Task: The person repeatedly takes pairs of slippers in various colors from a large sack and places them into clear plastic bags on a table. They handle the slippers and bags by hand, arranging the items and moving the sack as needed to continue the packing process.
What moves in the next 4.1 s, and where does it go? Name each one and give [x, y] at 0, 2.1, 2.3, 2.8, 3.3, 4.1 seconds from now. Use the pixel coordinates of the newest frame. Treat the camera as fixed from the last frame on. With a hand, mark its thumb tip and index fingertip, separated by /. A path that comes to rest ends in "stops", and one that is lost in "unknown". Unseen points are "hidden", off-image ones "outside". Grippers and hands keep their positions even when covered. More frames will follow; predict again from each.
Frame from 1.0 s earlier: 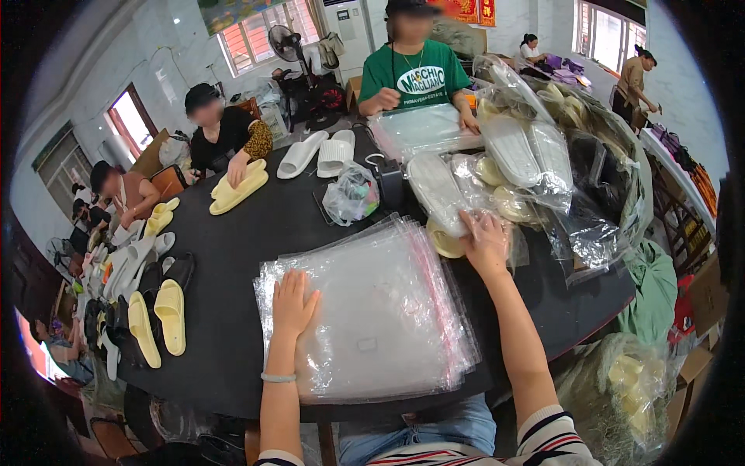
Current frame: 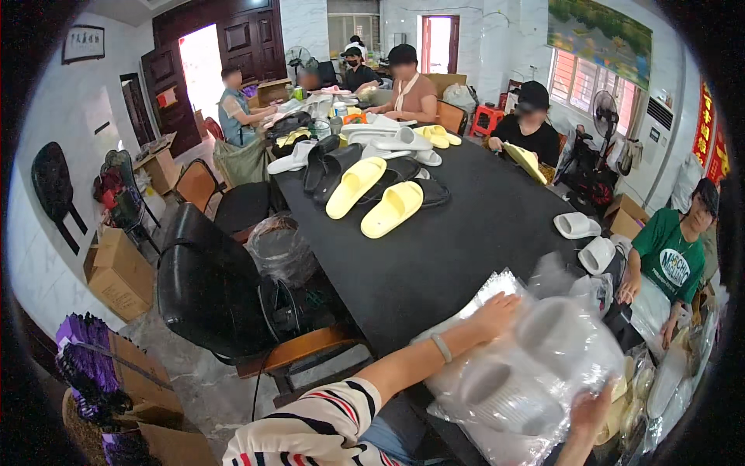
pair of light gray slippers: [530, 367] [533, 351] [533, 351] [533, 351] [533, 351] [540, 386]
clear plastic bag: [536, 367] [519, 357] [519, 356] [513, 363] [511, 363] [507, 361]
left hand: [515, 327]/[524, 308] [494, 297]/[502, 287] [493, 299]/[503, 286] [493, 303]/[503, 289] [491, 304]/[502, 289] [485, 303]/[500, 289]
right hand: [612, 382]/[606, 373] [557, 430]/[546, 433] [560, 434]/[548, 438] [554, 442]/[546, 440] [545, 406]/[556, 381] [533, 392]/[539, 387]

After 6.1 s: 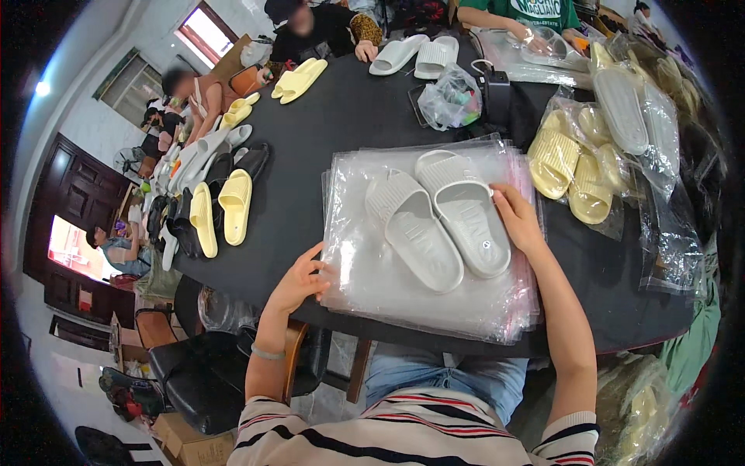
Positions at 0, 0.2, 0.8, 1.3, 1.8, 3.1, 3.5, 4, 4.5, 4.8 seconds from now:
pair of light gray slippers: [439, 221] [439, 221] [413, 222] [217, 200] [232, 203] [235, 209] stops
pair of yellow slippers: [570, 175] [570, 175] [570, 175] [570, 175] [570, 175] [570, 175] [574, 173] [599, 165] [419, 201] [411, 225]
clear plastic bag: [573, 174] [573, 174] [573, 174] [573, 174] [573, 174] [573, 174] [577, 167] [601, 163] [423, 199] [424, 220]
left hand: [329, 285]/[320, 243] [328, 267]/[319, 226] [413, 214]/[401, 205] [215, 206]/[212, 193] [255, 231]/[240, 211] [356, 227]/[330, 196] [360, 228]/[334, 196] [365, 221]/[347, 192] [364, 217]/[361, 194] [366, 217]/[361, 193]
right hand: [496, 196]/[492, 188] [497, 196]/[491, 190] [495, 198]/[486, 200] [494, 200]/[488, 205] [492, 205]/[489, 206] [568, 183]/[578, 153] [567, 155]/[576, 151] [627, 138]/[620, 135] [476, 154]/[471, 152] [514, 157]/[510, 153]

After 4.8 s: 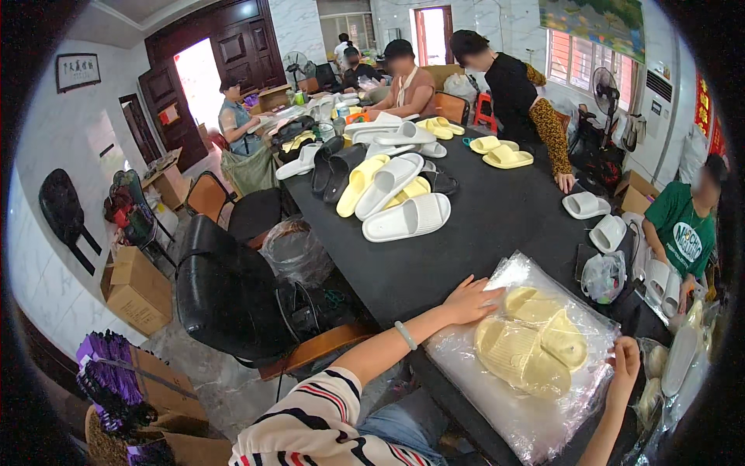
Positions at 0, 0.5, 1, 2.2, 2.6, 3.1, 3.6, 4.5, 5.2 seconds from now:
pair of yellow slippers: [531, 343] [531, 343] [531, 343] [531, 343] [531, 343] [531, 343] [532, 337] [668, 405] [523, 343]
clear plastic bag: [538, 345] [533, 345] [532, 350] [527, 355] [534, 356] [529, 353] [521, 344] [528, 352] [528, 352]
left hand: [494, 307]/[503, 288] [490, 308]/[501, 286] [488, 303]/[490, 289] [451, 313]/[454, 293] [448, 310]/[454, 291] [487, 327]/[495, 303] [488, 331]/[497, 304] [492, 358]/[498, 316] [482, 312]/[489, 306]
right hand: [616, 348]/[616, 344] [576, 397]/[582, 386] [553, 419]/[566, 385] [535, 432]/[546, 423] [549, 440]/[542, 431] [541, 394]/[556, 360] [524, 339]/[532, 325] [646, 390]/[652, 378] [545, 375]/[545, 359]

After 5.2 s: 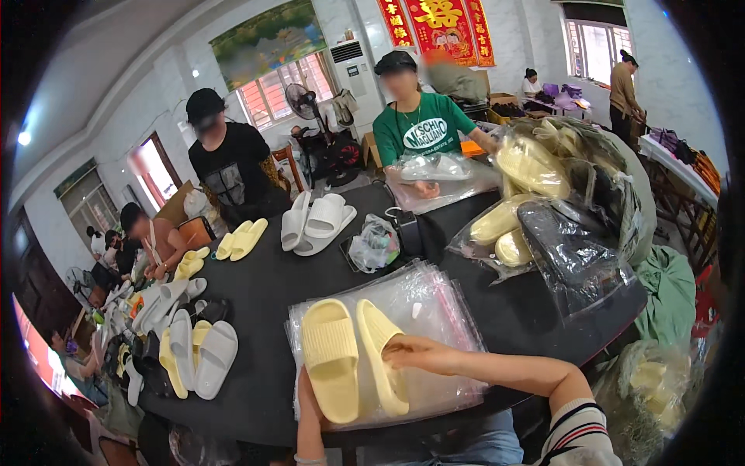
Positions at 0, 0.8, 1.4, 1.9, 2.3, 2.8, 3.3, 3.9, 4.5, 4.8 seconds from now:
pair of yellow slippers: [354, 359] [366, 365] [348, 360] [358, 367] [328, 370] [330, 372] [292, 365] [204, 366] [172, 338] [167, 337]
left hand: [313, 369]/[317, 358] [348, 383]/[338, 359] [357, 387]/[320, 357] [354, 381]/[308, 352] [317, 376]/[282, 346] [328, 398]/[317, 385] [288, 379]/[286, 371] [202, 369]/[204, 365] [201, 354]/[179, 340] [232, 367]/[207, 343]
right hand: [392, 358]/[381, 349] [402, 379]/[390, 365] [403, 379]/[387, 367] [401, 372]/[391, 364] [401, 375]/[395, 373] [403, 377]/[398, 376] [404, 377]/[398, 376] [412, 375]/[405, 373] stops

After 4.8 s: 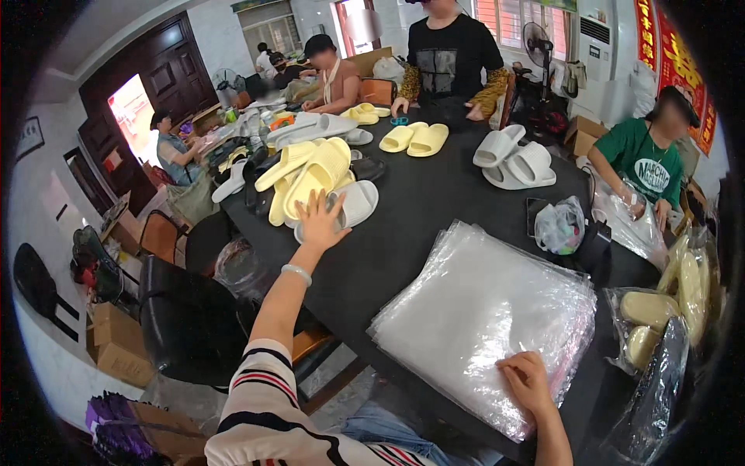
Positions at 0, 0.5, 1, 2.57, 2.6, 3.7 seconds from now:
pair of black slippers: [658, 390] [658, 390] [658, 390] [658, 390] [658, 390] [540, 338]
clear plastic bag: [654, 400] [654, 400] [654, 400] [654, 400] [654, 400] [542, 347]
left hand: [349, 230]/[344, 195] [334, 218]/[329, 179] [334, 214]/[320, 179] [463, 295]/[471, 268] [463, 294]/[469, 267] [449, 298]/[459, 273]
right hand: [506, 371]/[503, 366] [505, 374]/[501, 368] [498, 371]/[496, 365] [632, 349]/[659, 328] [638, 357]/[667, 338] [600, 336]/[602, 305]

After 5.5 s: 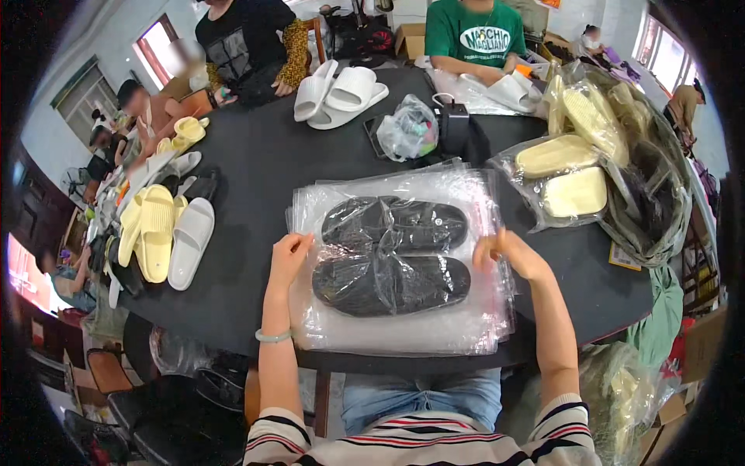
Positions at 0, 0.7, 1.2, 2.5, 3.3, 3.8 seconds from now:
pair of black slippers: [391, 255] [391, 255] [391, 255] [391, 255] [463, 254] [580, 194]
left hand: [312, 237]/[310, 246] [309, 241]/[307, 254] [303, 310]/[301, 313] [326, 273]/[314, 246] [349, 285]/[321, 250] [358, 291]/[326, 252]
right hand: [486, 245]/[481, 249] [475, 282]/[458, 258] [445, 293]/[434, 254] [433, 290]/[425, 249] [470, 253]/[479, 244] [570, 210]/[560, 192]

